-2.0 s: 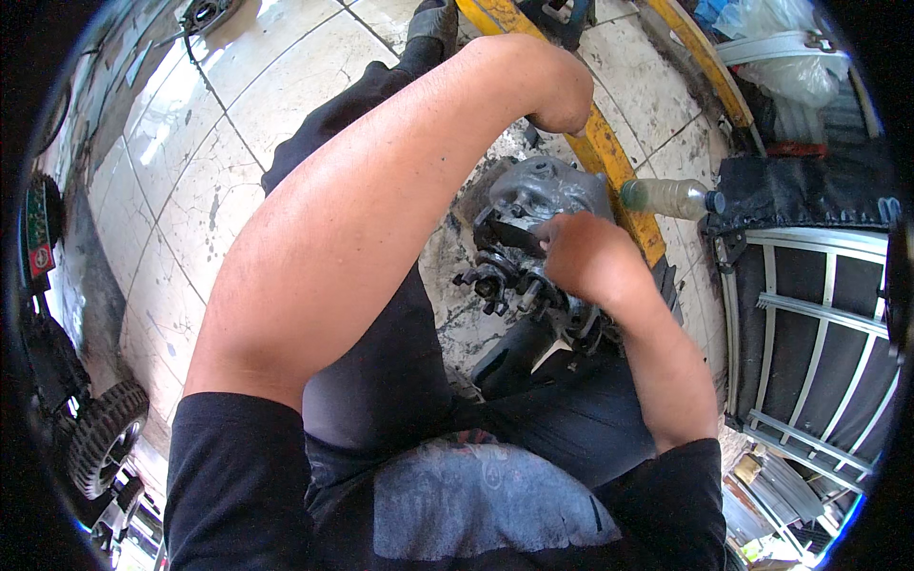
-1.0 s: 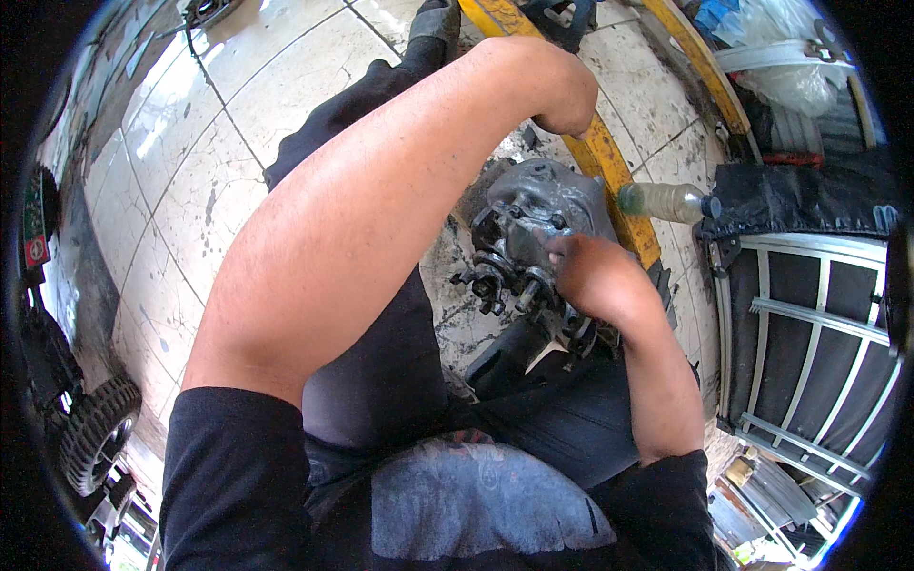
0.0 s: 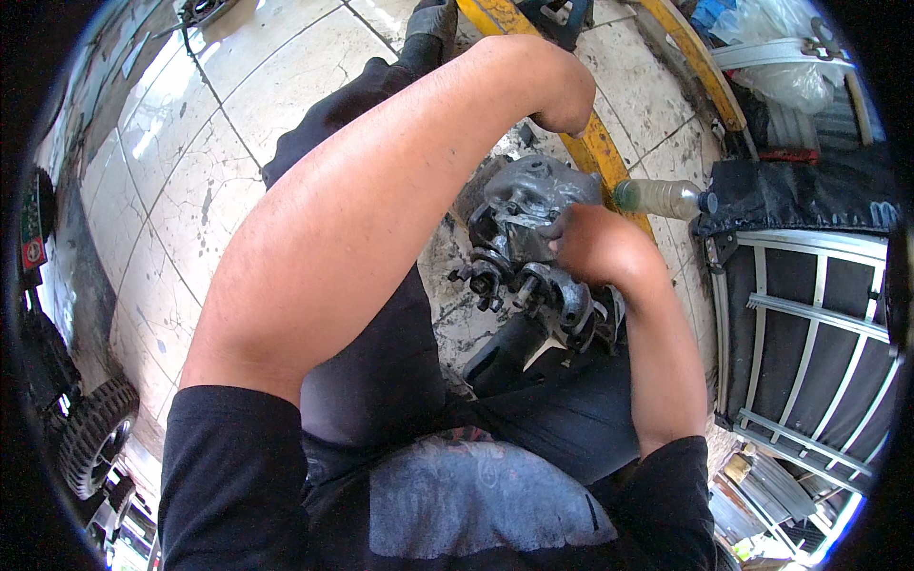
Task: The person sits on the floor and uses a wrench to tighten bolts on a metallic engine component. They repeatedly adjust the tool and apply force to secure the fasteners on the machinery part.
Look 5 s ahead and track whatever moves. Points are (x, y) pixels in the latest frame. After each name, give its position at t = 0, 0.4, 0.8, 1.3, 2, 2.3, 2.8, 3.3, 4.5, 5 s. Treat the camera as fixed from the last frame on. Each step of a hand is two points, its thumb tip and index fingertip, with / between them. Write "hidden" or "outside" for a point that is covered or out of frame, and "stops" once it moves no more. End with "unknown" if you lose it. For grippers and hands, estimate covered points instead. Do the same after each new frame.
metal scraper knife: (548, 228) (553, 232) (562, 259) (548, 261) (540, 266) (535, 263) (559, 271) (528, 253) (617, 259) (614, 264)
right hand: (559, 247)/(572, 243) (557, 249)/(549, 238) (580, 273)/(583, 270) (575, 282)/(577, 274) (564, 294)/(557, 282) (556, 288)/(556, 278) (573, 289)/(578, 283) (547, 291)/(545, 274) (625, 295)/(634, 256) (621, 290)/(620, 271)

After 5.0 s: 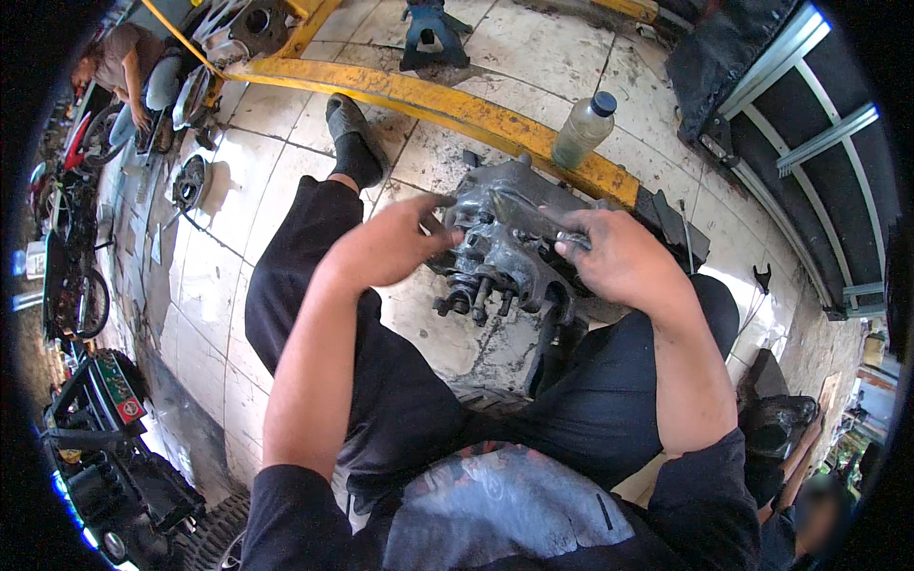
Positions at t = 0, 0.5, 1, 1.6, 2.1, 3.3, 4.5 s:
metal scraper knife: (546, 227) (518, 246) (510, 254) (510, 263) (520, 276) (532, 250) (521, 256)
left hand: (461, 239)/(450, 209) (473, 251)/(466, 235) (471, 251)/(462, 246) (470, 249)/(462, 231) (467, 276)/(473, 253) (474, 272)/(482, 259) (493, 226)/(496, 214)
right hand: (563, 247)/(562, 228) (539, 267)/(543, 264) (540, 283)/(539, 278) (545, 302)/(529, 273) (556, 311)/(539, 299) (582, 262)/(552, 248) (554, 286)/(547, 262)

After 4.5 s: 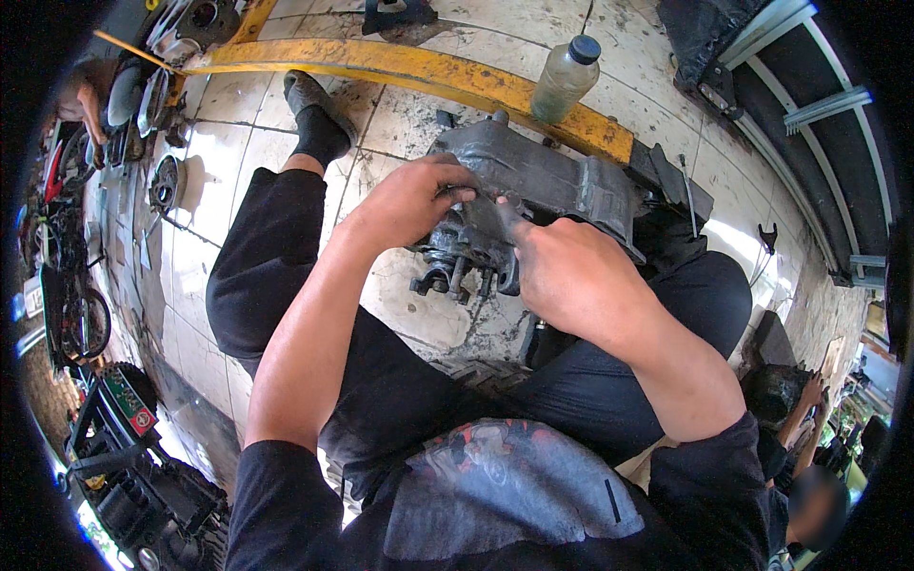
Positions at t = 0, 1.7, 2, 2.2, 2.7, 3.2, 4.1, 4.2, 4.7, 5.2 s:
metal scraper knife: (496, 231) (491, 241) (488, 237) (492, 232) (479, 224) (515, 219) (502, 246) (502, 242) (502, 233) (507, 217)
left hand: (465, 196)/(468, 182) (426, 224)/(444, 212) (428, 212)/(448, 199) (431, 206)/(451, 195) (424, 203)/(442, 193) (457, 210)/(468, 190) (438, 236)/(456, 224) (443, 229)/(461, 214) (454, 217)/(468, 201) (465, 211)/(469, 194)
right hand: (535, 264)/(527, 234) (521, 285)/(507, 264) (519, 280)/(517, 268) (519, 277)/(518, 268) (509, 265)/(507, 256) (551, 255)/(543, 241) (546, 275)/(546, 272) (541, 269)/(543, 267) (533, 257)/(539, 253) (537, 243)/(537, 234)

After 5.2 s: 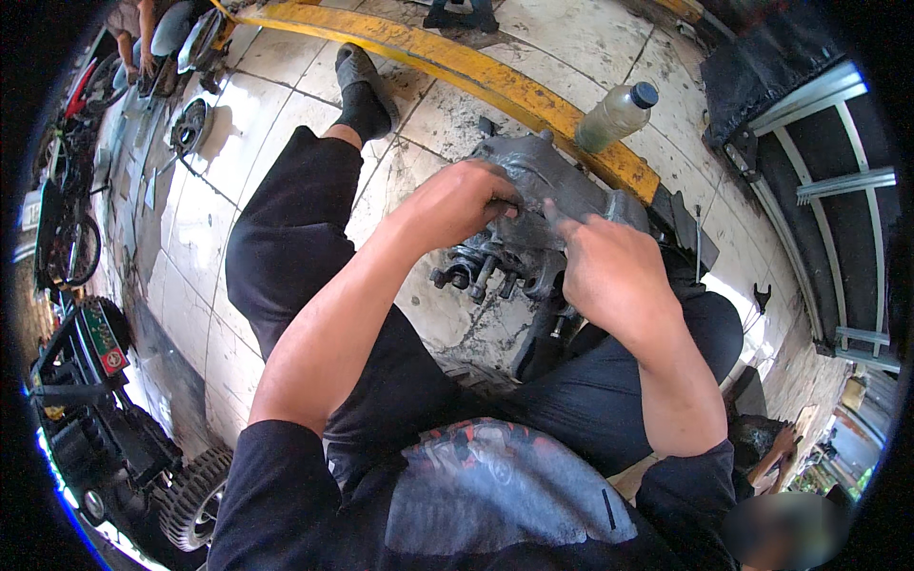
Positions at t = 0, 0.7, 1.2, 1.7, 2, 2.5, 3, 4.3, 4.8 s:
metal scraper knife: (546, 228) (534, 223) (520, 223) (545, 240) (546, 242) (552, 233) (557, 228) (564, 209) (558, 208)
left hand: (502, 215)/(510, 201) (481, 213)/(474, 200) (482, 213)/(475, 196) (486, 214)/(476, 193) (486, 211)/(476, 191) (487, 213)/(484, 194) (488, 216)/(484, 196) (481, 212)/(484, 199) (482, 212)/(481, 196)
right hand: (569, 257)/(568, 249) (566, 238)/(572, 240) (552, 233)/(562, 233) (587, 244)/(550, 229) (567, 246)/(550, 231) (567, 237)/(570, 226) (573, 236)/(564, 226) (584, 208)/(590, 198) (572, 208)/(576, 195)

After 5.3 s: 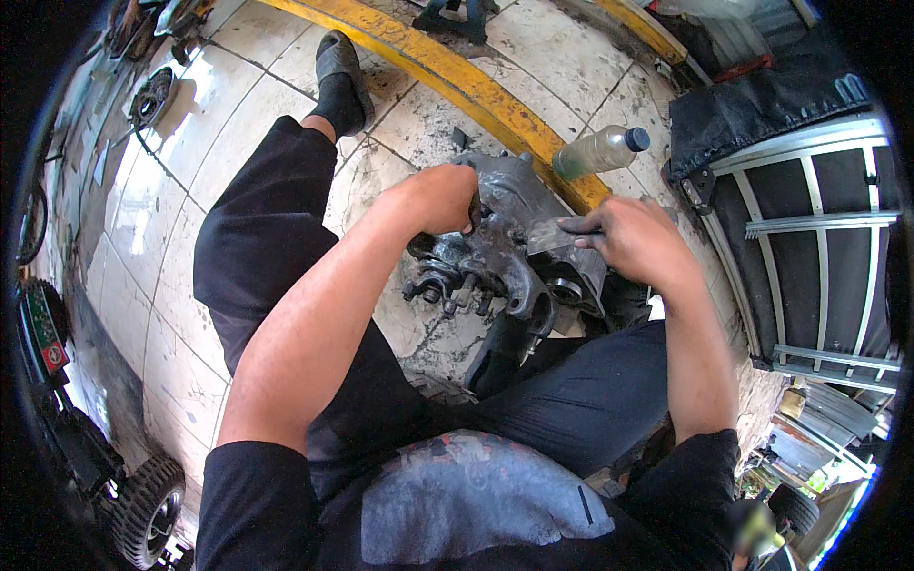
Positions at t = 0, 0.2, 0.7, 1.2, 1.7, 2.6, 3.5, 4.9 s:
metal scraper knife: (568, 230) (553, 230) (543, 229) (530, 254) (531, 262) (524, 247) (533, 237) (595, 252)
left hand: (462, 229)/(458, 211) (460, 227)/(458, 211) (459, 222)/(461, 212) (463, 226)/(463, 213) (465, 231)/(461, 214) (434, 215)/(439, 211) (436, 195)/(445, 194) (340, 238)/(372, 262)
right hand: (584, 241)/(577, 223) (570, 241)/(570, 228) (557, 239)/(563, 222) (539, 264)/(548, 265) (533, 273)/(544, 279) (521, 237)/(530, 257) (523, 226)/(541, 252) (596, 276)/(594, 267)

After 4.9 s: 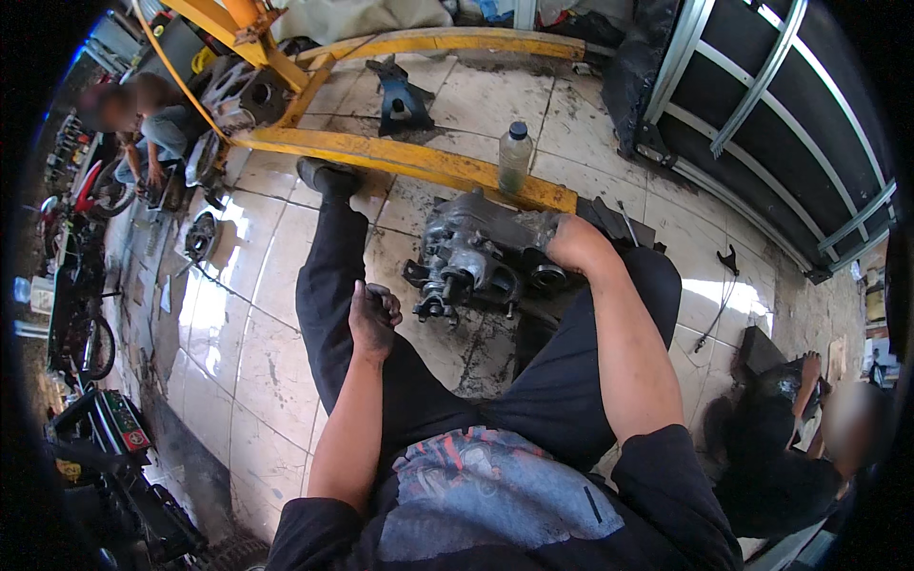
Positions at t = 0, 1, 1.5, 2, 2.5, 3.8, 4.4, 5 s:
metal scraper knife: (546, 228) (622, 220) (678, 215) (651, 208) (629, 203) (613, 292) (616, 288) (610, 241)
left hand: (355, 281)/(382, 293) (484, 315)/(472, 302) (476, 329)/(470, 313) (461, 329)/(457, 322) (463, 327)/(461, 320) (470, 199)/(470, 169) (468, 196)/(463, 171) (466, 174)/(454, 154)
right hand: (552, 245)/(555, 243) (630, 250)/(636, 230) (707, 234)/(714, 230) (689, 174)/(698, 170) (652, 233)/(651, 212) (639, 311)/(634, 297) (636, 309)/(630, 291) (614, 262)/(624, 246)

